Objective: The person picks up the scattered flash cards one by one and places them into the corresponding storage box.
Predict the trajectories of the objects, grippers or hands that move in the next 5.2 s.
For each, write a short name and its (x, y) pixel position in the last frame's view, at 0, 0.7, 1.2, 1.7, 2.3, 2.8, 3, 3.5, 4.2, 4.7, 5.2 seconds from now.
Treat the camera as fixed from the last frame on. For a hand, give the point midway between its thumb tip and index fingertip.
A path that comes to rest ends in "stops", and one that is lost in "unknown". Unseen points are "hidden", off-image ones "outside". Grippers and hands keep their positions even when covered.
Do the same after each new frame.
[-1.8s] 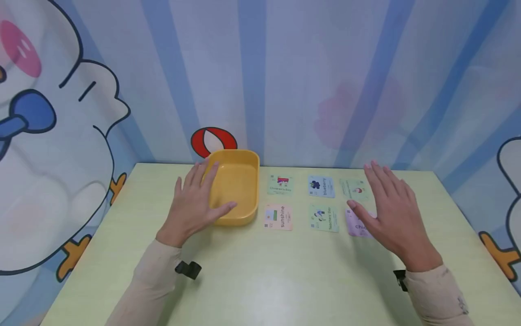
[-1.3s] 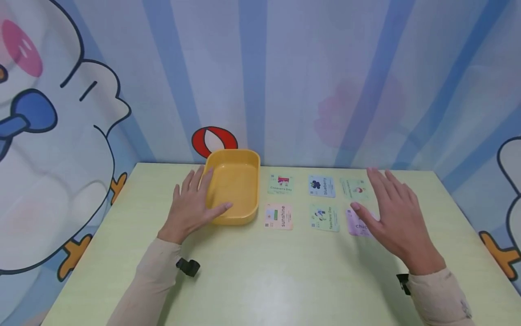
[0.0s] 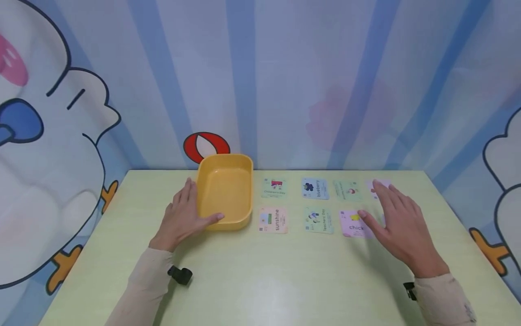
right hand: (357, 195) (360, 199) (363, 200) (367, 202) (373, 204) (378, 206) (379, 208) (381, 210) (382, 214) (385, 218) (386, 218)

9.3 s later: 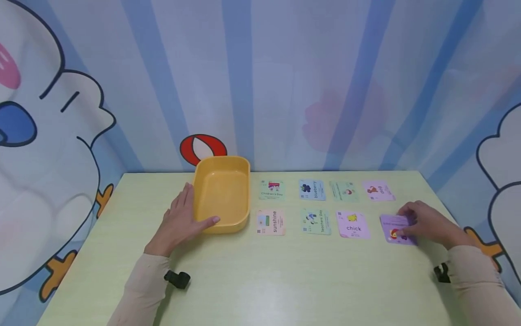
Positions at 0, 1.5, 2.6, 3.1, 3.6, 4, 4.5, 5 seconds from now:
right hand: (385, 221) (384, 216) (388, 213) stops

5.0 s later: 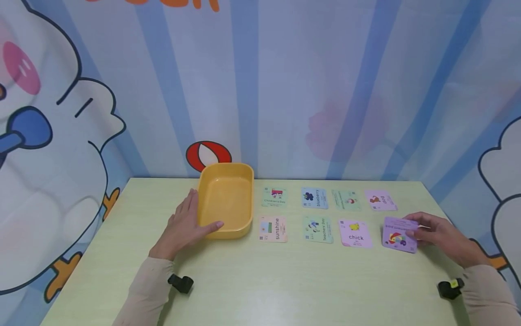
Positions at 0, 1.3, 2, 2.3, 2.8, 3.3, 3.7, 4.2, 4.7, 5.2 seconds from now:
purple rainbow flash card: (400, 235) (397, 234) (395, 233) (394, 233) (390, 228) (387, 225) (386, 224) (381, 223) (377, 221) (373, 218)
right hand: (393, 220) (390, 220) (388, 219) (387, 218) (383, 214) (382, 211) (379, 211) (375, 209) (372, 207) (369, 205)

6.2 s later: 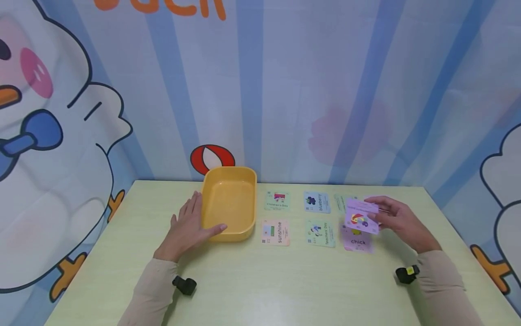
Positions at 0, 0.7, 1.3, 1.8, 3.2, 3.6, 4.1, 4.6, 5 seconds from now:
purple rainbow flash card: (362, 216) (350, 212) (340, 210) (333, 209) (318, 210) (314, 210) (308, 211) (300, 210) (294, 211)
right hand: (359, 204) (347, 200) (338, 199) (333, 198) (318, 199) (315, 199) (309, 199) (301, 199) (296, 199)

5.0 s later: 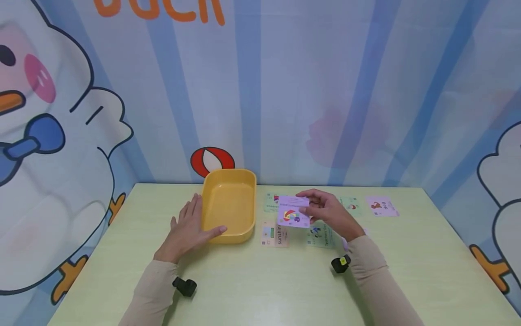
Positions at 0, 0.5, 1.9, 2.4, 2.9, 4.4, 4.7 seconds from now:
purple rainbow flash card: (294, 212) (287, 212) (270, 213) (264, 214) (258, 214) (239, 209) (236, 209)
right hand: (295, 200) (289, 201) (272, 201) (267, 201) (261, 201) (243, 197) (241, 197)

